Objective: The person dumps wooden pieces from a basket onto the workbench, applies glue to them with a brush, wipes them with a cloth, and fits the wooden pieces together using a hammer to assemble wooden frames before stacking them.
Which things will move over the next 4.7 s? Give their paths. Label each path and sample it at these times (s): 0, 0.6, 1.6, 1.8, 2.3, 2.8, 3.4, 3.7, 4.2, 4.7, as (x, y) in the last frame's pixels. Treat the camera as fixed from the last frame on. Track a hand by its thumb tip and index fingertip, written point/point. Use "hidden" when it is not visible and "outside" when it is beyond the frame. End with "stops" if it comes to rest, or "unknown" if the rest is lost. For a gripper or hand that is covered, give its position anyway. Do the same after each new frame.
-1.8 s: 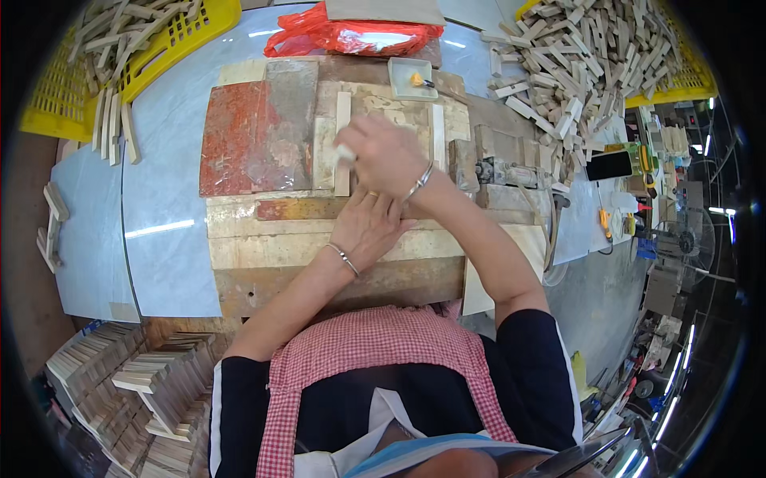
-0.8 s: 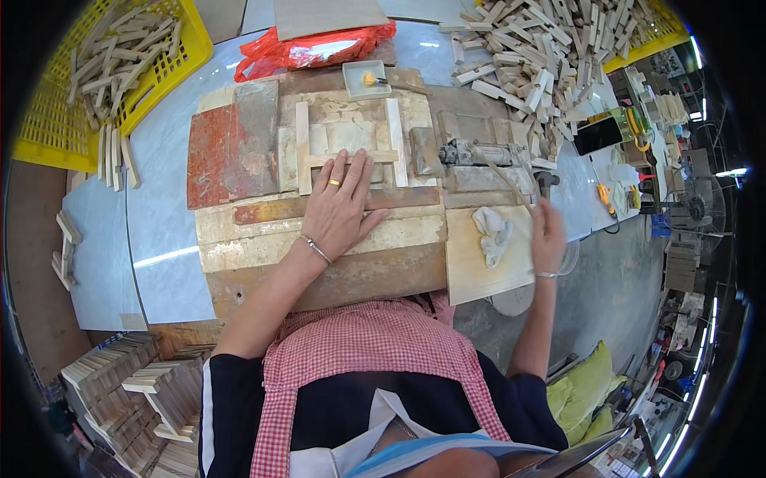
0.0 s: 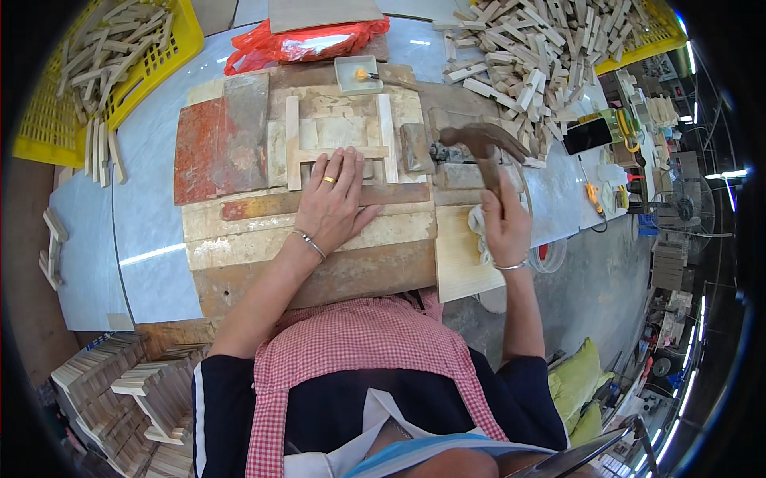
claw hammer: (485, 153) (405, 148) (563, 193) hidden hidden hidden hidden hidden hidden hidden
H-shaped wooden frame: (341, 153) (341, 153) (358, 139) (335, 124) (126, 388) (150, 395) (143, 403) stops
left hand: (376, 204)/(359, 153) (380, 208)/(363, 154) (376, 160)/(367, 147) (357, 146)/(340, 126) (131, 369)/(124, 376) (147, 378)/(141, 387) (127, 381)/(114, 384) (83, 330)/(73, 321) (82, 123)/(87, 128) (88, 90)/(83, 102)
right hand: (488, 194)/(499, 167) (425, 182)/(428, 155) (553, 208)/(559, 203) (546, 200)/(551, 196) (542, 160)/(546, 155) (513, 124)/(510, 111) (451, 98)/(449, 84) (331, 72)/(322, 61) (151, 31)/(163, 27) outside

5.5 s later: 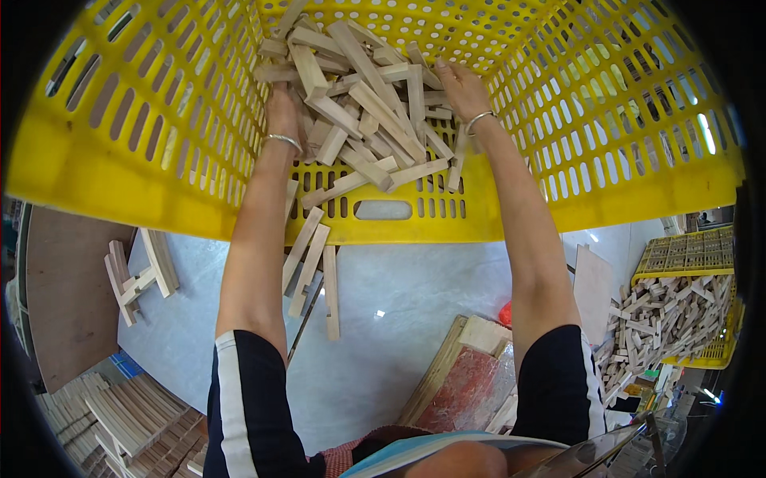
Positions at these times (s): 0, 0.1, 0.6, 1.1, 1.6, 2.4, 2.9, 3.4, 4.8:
bunch of wooden sticks: (357, 102) (357, 103) (357, 111) (337, 278) (346, 301) (357, 343) stops
notched wooden stick: hidden hidden hidden hidden hidden hidden (340, 357) (429, 399) (465, 397)
notched wooden stick: hidden hidden hidden hidden hidden hidden (442, 269) (505, 361) (467, 388)
left hand: (279, 75)/(297, 79) (274, 74)/(292, 76) (298, 53)/(316, 54) (296, 206)/(314, 195) (267, 318)/(263, 290) (341, 350)/(337, 340) (320, 375)/(329, 363) (403, 414)/(400, 404) (367, 369)/(363, 357)
right hand: (437, 60)/(442, 70) (426, 61)/(432, 70) (415, 67)/(423, 70) (371, 227)/(365, 200) (521, 396)/(525, 374) (482, 379)/(484, 362) (456, 275)/(459, 259) (508, 362)/(513, 340) (421, 280)/(450, 250)

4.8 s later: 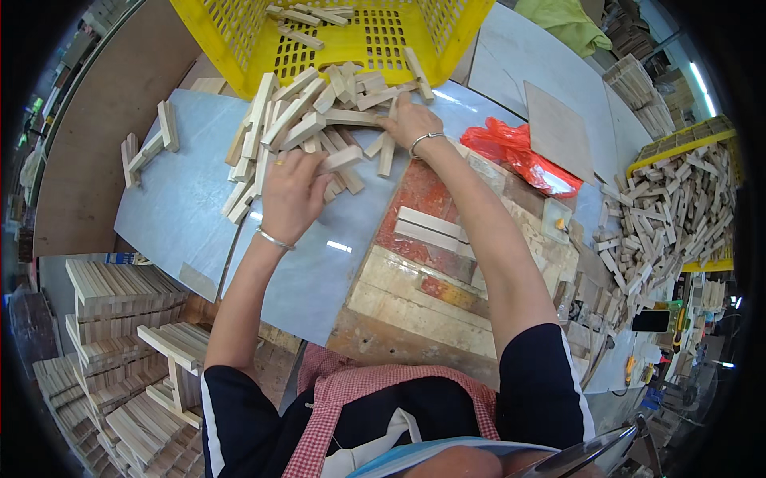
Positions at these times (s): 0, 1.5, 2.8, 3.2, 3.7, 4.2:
notched wooden stick: (333, 161) (454, 261) (446, 242) stops
notched wooden stick: (393, 114) (465, 212) stops
notched wooden stick: hidden hidden (439, 272) (448, 259) (443, 252) (443, 252)
notched wooden stick: hidden hidden hidden hidden (265, 126) (245, 165)
notched wooden stick: hidden hidden hidden hidden (356, 123) (400, 137)
left hand: (323, 176)/(318, 156) (439, 216)/(449, 206) (411, 278)/(426, 270) (409, 247)/(415, 238) (294, 133)/(284, 122) (215, 153)/(241, 138)
right hand: (380, 122)/(406, 102) (494, 194)/(484, 185) (507, 211)/(496, 199) (497, 188)/(488, 182) (382, 123)/(381, 116) (434, 140)/(431, 130)

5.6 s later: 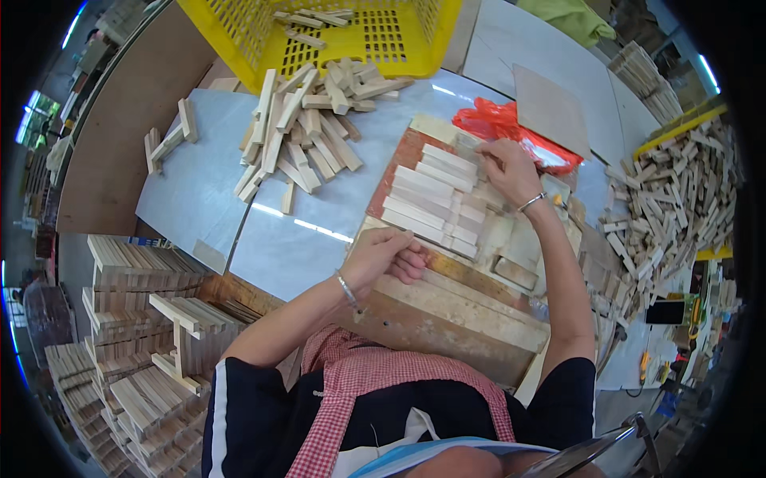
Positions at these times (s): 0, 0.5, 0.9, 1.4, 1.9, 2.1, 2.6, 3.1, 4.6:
notched wooden stick: (438, 197) (438, 197) (438, 197) (438, 197) (438, 197) (438, 197) (438, 197) (438, 197) (441, 179)
notched wooden stick: (440, 188) (440, 188) (440, 188) (440, 188) (440, 188) (440, 188) (440, 188) (440, 188) (445, 167)
notched wooden stick: (434, 208) (434, 208) (434, 208) (434, 208) (434, 208) (434, 208) (434, 208) (434, 208) (438, 189)
notched wooden stick: (457, 182) (457, 182) (457, 182) (457, 182) (457, 182) (457, 182) (457, 182) (457, 182) (448, 157)
notched wooden stick: (431, 219) (431, 219) (431, 219) (431, 219) (431, 219) (431, 219) (431, 219) (431, 219) (434, 199)
notched wooden stick: (461, 172) (461, 172) (461, 172) (461, 172) (461, 172) (461, 172) (461, 172) (461, 172) (449, 147)
notched wooden stick: (427, 232) (427, 229) (427, 229) (427, 229) (427, 229) (427, 229) (427, 229) (427, 229) (431, 209)
notched wooden stick: (462, 164) (459, 161) (456, 158) (456, 158) (456, 158) (456, 158) (456, 158) (456, 158) (452, 137)
notched wooden stick: hidden hidden (326, 104) (411, 237) (418, 243) (415, 241) (421, 243) (425, 237) (425, 223)
notched wooden stick: hidden (337, 85) (458, 104) (455, 141) (462, 152) (452, 147) (450, 147) (444, 140) (453, 132)
left hand: (406, 225)/(415, 242) (318, 106)/(320, 91) (294, 115)/(301, 119) (374, 228)/(370, 224) (384, 228)/(376, 221) (383, 225)/(369, 212) (397, 244)/(388, 225) (398, 242)/(398, 230) (408, 128)/(406, 117)
right hand: (482, 158)/(475, 151) (352, 108)/(339, 97) (487, 110)/(481, 104) (494, 160)/(493, 154) (492, 159)/(489, 157) (486, 156)/(482, 153) (480, 164)/(474, 154) (476, 156)/(470, 145) unknown

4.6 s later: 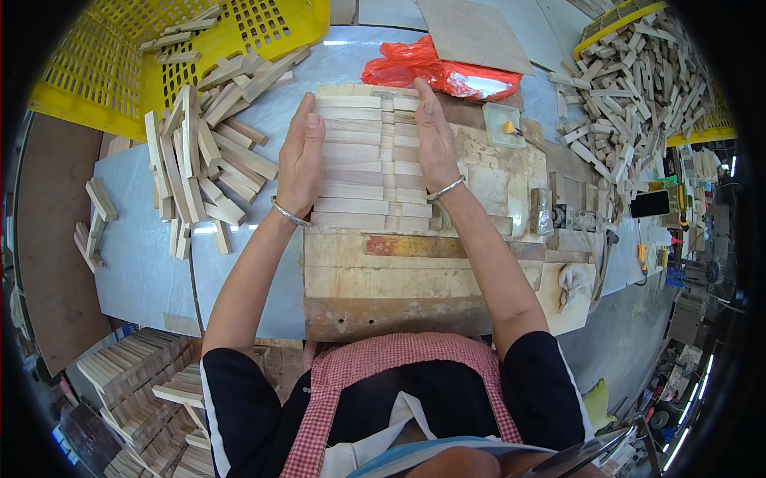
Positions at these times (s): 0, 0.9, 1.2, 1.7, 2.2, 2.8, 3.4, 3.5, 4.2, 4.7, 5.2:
notched wooden stick: (371, 180) (360, 188) (358, 186) (357, 186) (358, 188) (358, 186) hidden hidden hidden hidden hidden
notched wooden stick: (371, 194) (358, 202) (356, 200) (357, 201) (356, 203) (357, 201) hidden hidden hidden hidden hidden
notched wooden stick: (371, 208) (357, 216) (355, 215) (355, 215) (356, 217) (356, 215) hidden hidden hidden hidden hidden
left hand: (312, 113)/(309, 97) (343, 231)/(301, 150) (340, 230)/(300, 146) (279, 150)/(288, 112) unknown

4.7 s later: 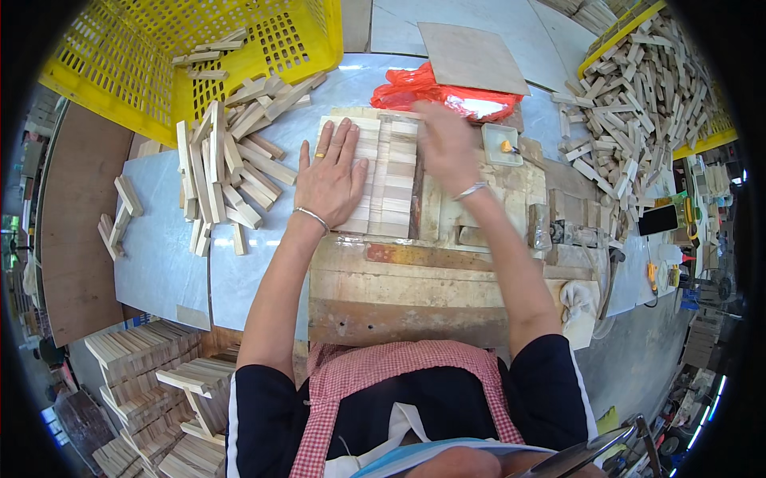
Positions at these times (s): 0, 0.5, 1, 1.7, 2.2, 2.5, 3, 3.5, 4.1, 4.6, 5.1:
glue brush: (527, 158) (533, 155) (520, 129) (495, 89) (502, 88) (500, 92) (486, 102) (407, 110) (401, 144) (391, 166) (385, 206)
right hand: (425, 131)/(426, 108) (547, 175)/(548, 164) (509, 127)/(509, 128) (480, 91)/(479, 98) (487, 87)/(482, 95) (487, 88)/(481, 97) (481, 93)/(468, 98) (396, 112)/(404, 117) (402, 169)/(392, 161) (385, 176)/(393, 175) (382, 210)/(382, 204)

